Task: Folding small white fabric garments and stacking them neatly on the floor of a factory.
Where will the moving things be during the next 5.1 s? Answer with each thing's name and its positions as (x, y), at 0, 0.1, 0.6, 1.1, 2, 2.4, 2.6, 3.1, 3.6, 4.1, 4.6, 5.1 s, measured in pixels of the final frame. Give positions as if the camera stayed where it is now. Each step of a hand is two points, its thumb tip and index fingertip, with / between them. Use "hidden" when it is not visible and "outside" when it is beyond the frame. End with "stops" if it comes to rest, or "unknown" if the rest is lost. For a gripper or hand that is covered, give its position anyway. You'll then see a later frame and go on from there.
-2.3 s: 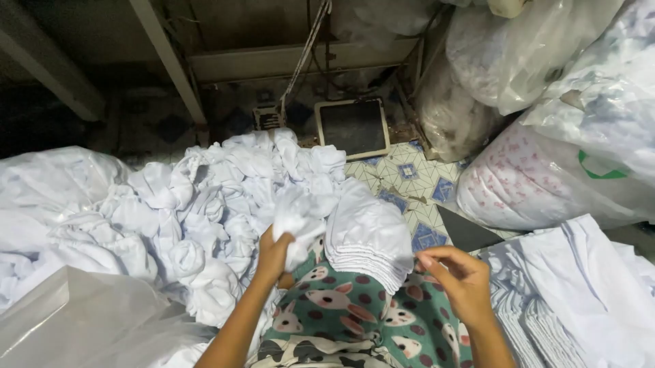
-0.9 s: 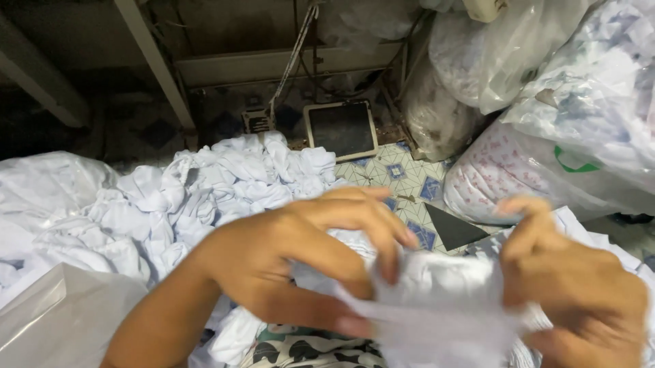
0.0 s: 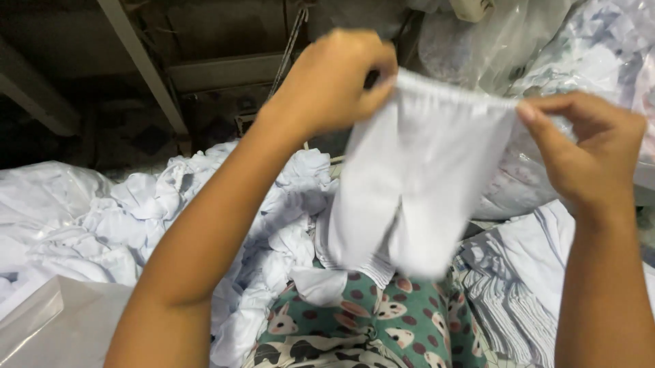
small white shorts: (420, 169) (423, 134) (350, 222) (345, 220) (345, 220) (345, 220) hidden hidden hidden hidden hidden hidden
small white shorts: (318, 283) (318, 283) (318, 283) (294, 257) (314, 300) (375, 275) (400, 218) (361, 191) (345, 202) stops
small white shorts: hidden hidden hidden hidden hidden hidden hidden hidden hidden (264, 238) (284, 270) (317, 231)
left hand: (384, 82)/(382, 76) (379, 68)/(390, 60) (319, 257)/(320, 243) (280, 257)/(273, 252) (310, 290)/(288, 275) (314, 228)/(290, 212) (377, 145)/(339, 124) (322, 221)/(323, 212) (258, 253)/(230, 221) (240, 266)/(245, 252) (284, 282)/(273, 248) (274, 209)/(266, 216)
right hand: (524, 116)/(528, 106) (527, 108)/(539, 97) (388, 266)/(385, 252) (394, 240)/(389, 232) (418, 323)/(431, 310) (568, 319)/(560, 312) (523, 178)/(522, 171) (404, 234)/(401, 229) (418, 258)/(419, 246) (387, 266)/(385, 237) (317, 265)/(317, 254) (421, 249)/(443, 238)

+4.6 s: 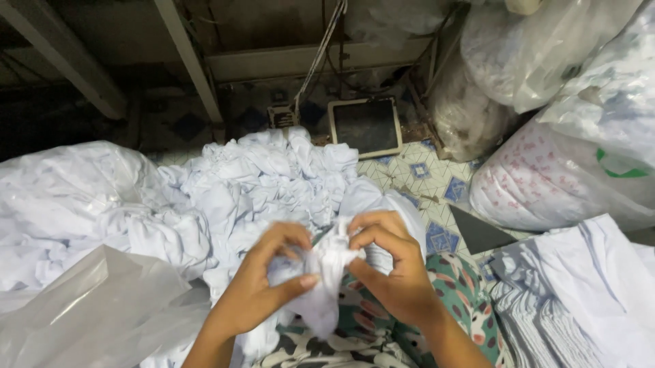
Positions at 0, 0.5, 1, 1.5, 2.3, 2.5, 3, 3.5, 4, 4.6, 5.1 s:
small white shorts: (325, 271) (379, 237) hidden (439, 137) (383, 189) stops
small white shorts: hidden hidden hidden hidden (309, 219) (317, 190) (359, 256) (395, 275) (392, 277) (452, 268) (476, 148)
left hand: (316, 283)/(308, 248) (313, 211)/(305, 217) (388, 156)/(378, 138) (375, 174)/(382, 159) (298, 225)/(297, 220) (309, 218)/(299, 202) (210, 306)/(271, 270) (368, 261)/(382, 250) (367, 224)/(379, 206) (342, 249)/(316, 242) (434, 63)/(442, 50)
right hand: (349, 269)/(350, 258) (462, 262)/(486, 253) (565, 196)/(567, 148) (472, 190)/(478, 165) (392, 245)/(389, 232) (357, 250)/(367, 196) (417, 225)/(410, 202) (424, 285)/(433, 264) (437, 279)/(445, 273) (590, 301)/(584, 271) (565, 112)/(557, 95)

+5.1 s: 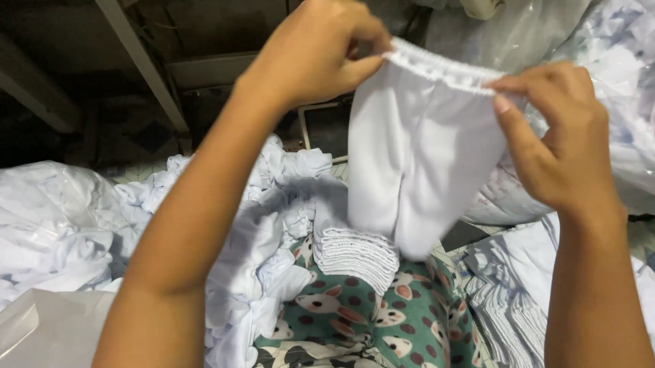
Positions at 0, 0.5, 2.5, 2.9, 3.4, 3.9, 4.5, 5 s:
small white shorts: (425, 148) (346, 211) (338, 212) hidden hidden hidden hidden hidden
small white shorts: hidden hidden (394, 302) (392, 166) (352, 207) (337, 210) stops
small white shorts: hidden hidden hidden hidden hidden hidden (253, 243) (274, 318)
left hand: (375, 63)/(382, 50) (317, 234)/(322, 226) (296, 218)/(284, 213) (355, 79)/(354, 67) (324, 233)/(326, 224) (240, 266)/(230, 249) (242, 251)/(244, 193) (264, 287)/(280, 280)
right hand: (504, 111)/(496, 93) (389, 243)/(385, 228) (577, 282)/(600, 270) (491, 112)/(499, 98) (396, 241)/(393, 231) (422, 243)/(421, 231) (301, 281)/(292, 249) (318, 310)/(312, 293)

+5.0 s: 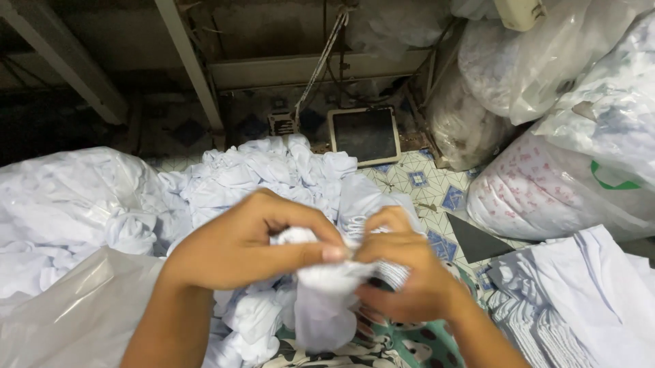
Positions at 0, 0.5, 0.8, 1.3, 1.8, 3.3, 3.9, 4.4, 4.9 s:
small white shorts: (327, 286) (362, 274) (413, 289) (436, 157) (390, 205) hidden hidden hidden hidden
stack of white shorts: (374, 223) (374, 223) (374, 223) (374, 223) (374, 223) (592, 55) (438, 262) (654, 277) outside
left hand: (328, 252)/(340, 249) (309, 304)/(323, 284) (317, 317)/(319, 301) (394, 94)/(399, 83) (356, 223)/(359, 215) (565, 116)/(586, 80) (350, 326)/(361, 320) (485, 280)/(517, 228) (397, 235)/(388, 224)
right hand: (362, 288)/(359, 270) (444, 264)/(448, 259) (490, 311)/(487, 290) (534, 129)/(541, 119) (427, 235)/(424, 226) (647, 172)/(609, 162) (394, 324)/(407, 328) (577, 344)/(560, 290) outside

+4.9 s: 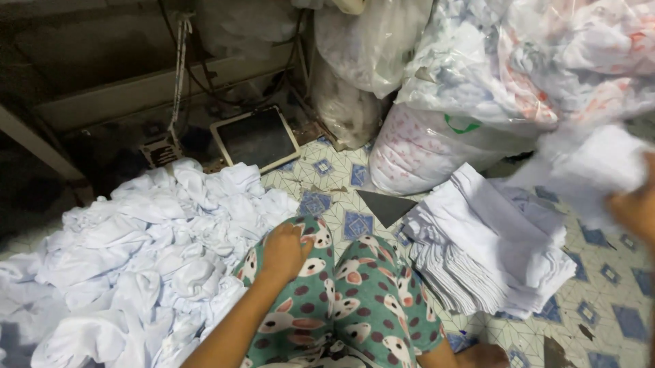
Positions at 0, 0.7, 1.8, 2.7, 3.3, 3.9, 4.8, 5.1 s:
stack of white shorts: (588, 174) (454, 262) stops
small white shorts: hidden (201, 222) (264, 294) (296, 216) (293, 258) (287, 254) hidden hidden
small white shorts: hidden hidden hidden hidden hidden (165, 254) (171, 349) (266, 269)
left hand: (309, 238)/(298, 231) (218, 242)/(204, 220) (195, 291)/(165, 294) (255, 158)/(249, 146) (256, 297)/(259, 281) (162, 254)/(153, 262) (60, 311)/(8, 318) (202, 306)/(190, 295)
right hand: (618, 194)/(643, 152) (440, 240)/(447, 220) (346, 229)/(353, 218) (374, 164)/(372, 153) (343, 297)/(336, 287) (362, 252)/(355, 243) (217, 330)/(227, 302) (315, 271)/(313, 249)

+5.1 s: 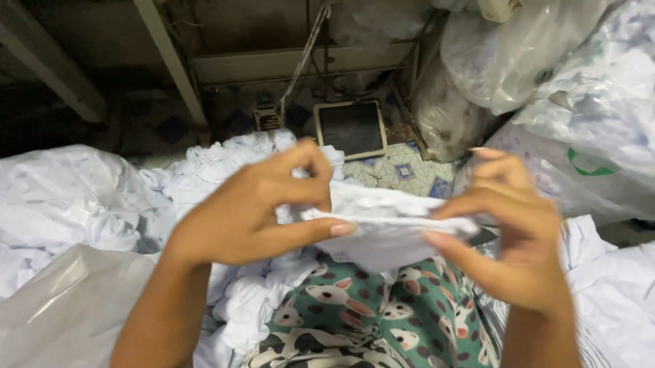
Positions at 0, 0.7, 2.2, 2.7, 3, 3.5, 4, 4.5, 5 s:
small white shorts: (384, 225) (433, 213) (355, 216) (355, 216) (355, 216) hidden hidden hidden hidden
small white shorts: hidden hidden (302, 282) (391, 285) (434, 192) (371, 235) (363, 229) stops
small white shorts: hidden hidden hidden hidden hidden hidden (249, 239) (253, 267) (307, 278)
left hand: (339, 231)/(324, 221) (392, 134)/(387, 123) (285, 243)/(290, 229) (305, 167)/(307, 161) (393, 119)/(378, 106) (332, 255)/(336, 250) (271, 253)/(247, 223) (202, 267)/(222, 244) (294, 287)/(286, 229)
right hand: (429, 243)/(435, 221) (536, 184)/(536, 156) (401, 258)/(393, 261) (597, 342)/(581, 335) (548, 156)/(552, 147) (405, 276)/(398, 270) (405, 270)/(399, 260) (292, 311)/(296, 268) (335, 279)/(326, 243)

